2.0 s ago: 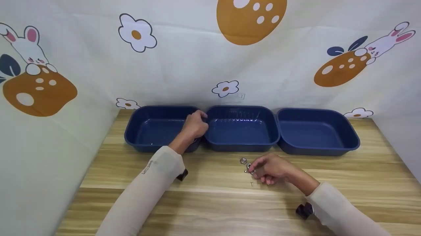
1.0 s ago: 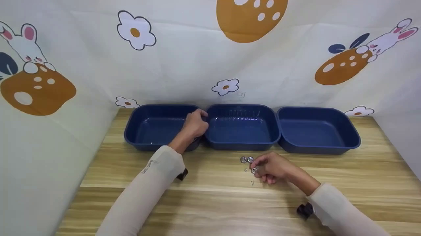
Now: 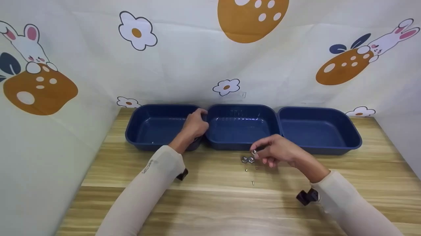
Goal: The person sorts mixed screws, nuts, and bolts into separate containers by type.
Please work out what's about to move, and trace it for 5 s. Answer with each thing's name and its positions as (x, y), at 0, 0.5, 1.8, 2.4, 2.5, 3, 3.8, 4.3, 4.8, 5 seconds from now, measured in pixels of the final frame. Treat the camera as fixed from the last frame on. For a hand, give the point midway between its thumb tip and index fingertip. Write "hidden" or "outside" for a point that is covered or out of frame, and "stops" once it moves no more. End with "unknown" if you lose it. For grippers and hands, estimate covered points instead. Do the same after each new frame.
large silver hex nut: (254, 152) (254, 143) hidden hidden hidden hidden hidden (268, 141) stops
right hand: (250, 156) (251, 147) (250, 128) (250, 131) (250, 132) (248, 140) (251, 159) (248, 164) stops

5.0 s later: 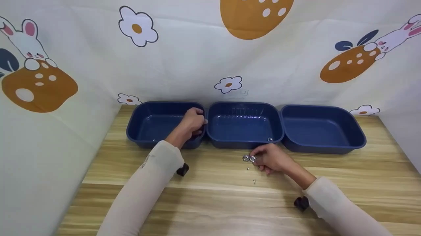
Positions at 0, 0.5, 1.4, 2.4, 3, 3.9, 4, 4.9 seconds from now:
large silver hex nut: (253, 159) (251, 157) (246, 131) (245, 135) stops
right hand: (250, 163) (248, 162) (242, 135) (250, 122) (249, 123) (243, 151) (244, 153) (244, 161)

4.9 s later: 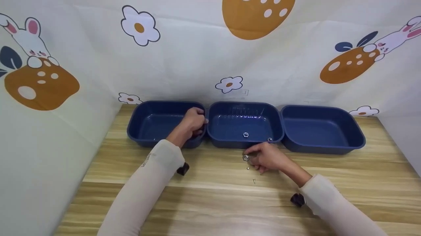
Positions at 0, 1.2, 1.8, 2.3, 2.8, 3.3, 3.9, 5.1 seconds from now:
large silver hex nut: (245, 157) (245, 159) (245, 156) (248, 141) (255, 129) (259, 129) hidden hidden
left hand: (203, 118) (203, 118) (203, 118) (203, 118) (202, 118) (203, 118) (203, 118) (229, 110)
right hand: (244, 161) (242, 163) (242, 161) (245, 146) (252, 132) (258, 127) (260, 127) (301, 103)

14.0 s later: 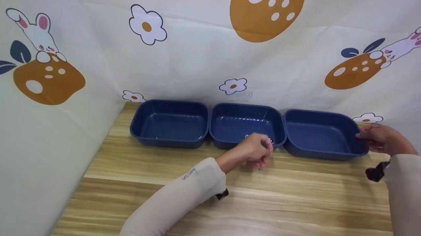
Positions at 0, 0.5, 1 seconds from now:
left hand: (268, 156) (290, 139) (293, 137)

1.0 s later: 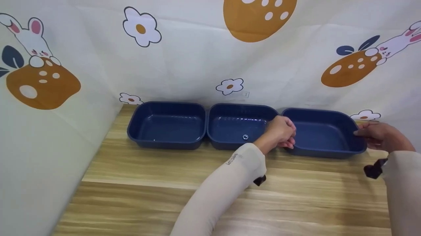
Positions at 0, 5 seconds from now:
left hand: (290, 136) (267, 162)

